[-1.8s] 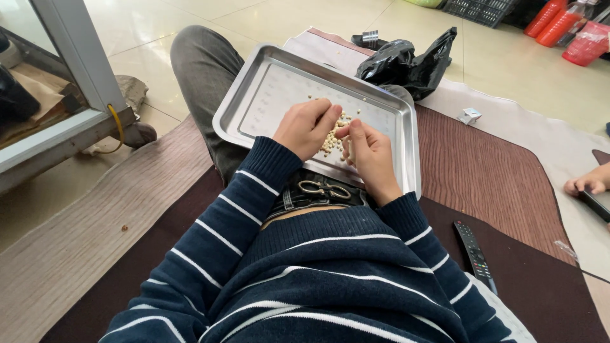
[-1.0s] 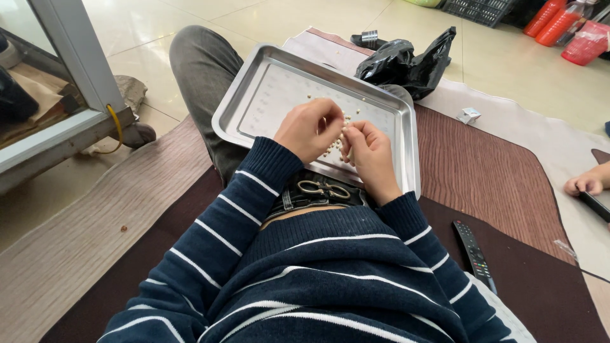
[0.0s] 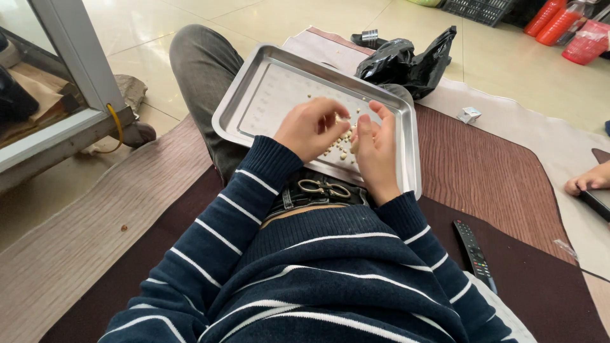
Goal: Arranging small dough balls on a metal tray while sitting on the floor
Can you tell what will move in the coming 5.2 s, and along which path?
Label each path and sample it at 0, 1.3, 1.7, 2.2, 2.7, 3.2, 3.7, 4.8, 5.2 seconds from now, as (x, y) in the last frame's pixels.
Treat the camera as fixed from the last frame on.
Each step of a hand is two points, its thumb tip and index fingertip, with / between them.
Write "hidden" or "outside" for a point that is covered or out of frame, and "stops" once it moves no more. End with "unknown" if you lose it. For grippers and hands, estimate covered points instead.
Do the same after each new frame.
pale dough strip: (355, 139) (351, 151) (350, 153) (355, 156) (357, 156) (349, 155) (343, 152) (348, 157) (353, 158)
left hand: (345, 127)/(345, 113) (338, 108)/(332, 121) (341, 127)/(340, 124) (340, 109)/(327, 119) (342, 112)/(325, 127) (350, 143)/(346, 137) (343, 135)/(342, 136) (340, 120)/(339, 117) (343, 129)/(345, 123)
right hand: (365, 116)/(372, 105) (357, 121)/(340, 132) (350, 123)/(341, 130) (357, 122)/(353, 145) (367, 117)/(354, 140) (363, 119)/(352, 111) (349, 120)/(334, 118) (349, 125)/(335, 132) (350, 123)/(343, 131)

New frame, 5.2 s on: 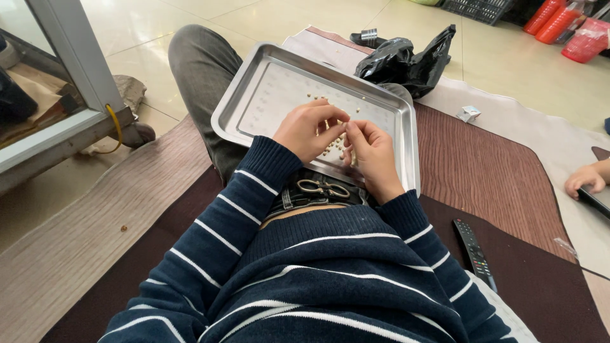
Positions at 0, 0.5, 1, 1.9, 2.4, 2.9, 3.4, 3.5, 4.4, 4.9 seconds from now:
left hand: (343, 127)/(345, 121) (340, 121)/(337, 121) (337, 113)/(333, 120) (341, 126)/(342, 124) (341, 118)/(332, 127) (341, 127)/(339, 124) (340, 126)/(338, 127) (340, 126)/(338, 127) (338, 116)/(333, 119) (344, 127)/(343, 122)

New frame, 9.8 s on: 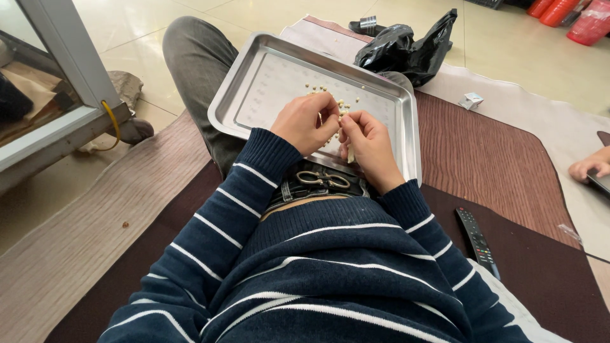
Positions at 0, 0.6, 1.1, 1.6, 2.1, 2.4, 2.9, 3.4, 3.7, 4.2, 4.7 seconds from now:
right hand: (344, 117)/(340, 124) (346, 116)/(340, 123) (346, 116)/(341, 122) (347, 116)/(342, 121) (346, 117)/(342, 121) (346, 117)/(342, 121) (345, 118)/(341, 121) (344, 118)/(340, 122) (344, 117)/(340, 122) (355, 112)/(352, 129) (349, 114)/(347, 123)

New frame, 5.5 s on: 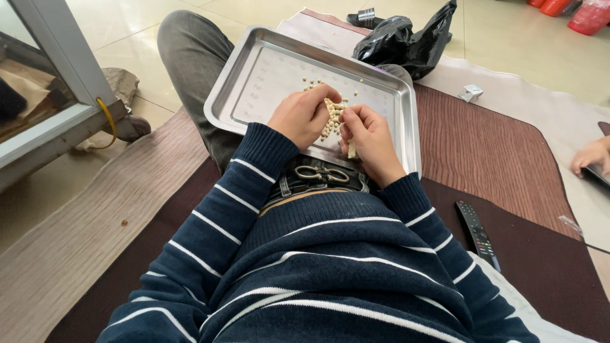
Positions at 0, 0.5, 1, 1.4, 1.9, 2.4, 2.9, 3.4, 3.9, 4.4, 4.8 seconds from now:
left hand: (324, 107)/(335, 102) (327, 111)/(336, 102) (329, 112)/(336, 104) (334, 115)/(335, 111) stops

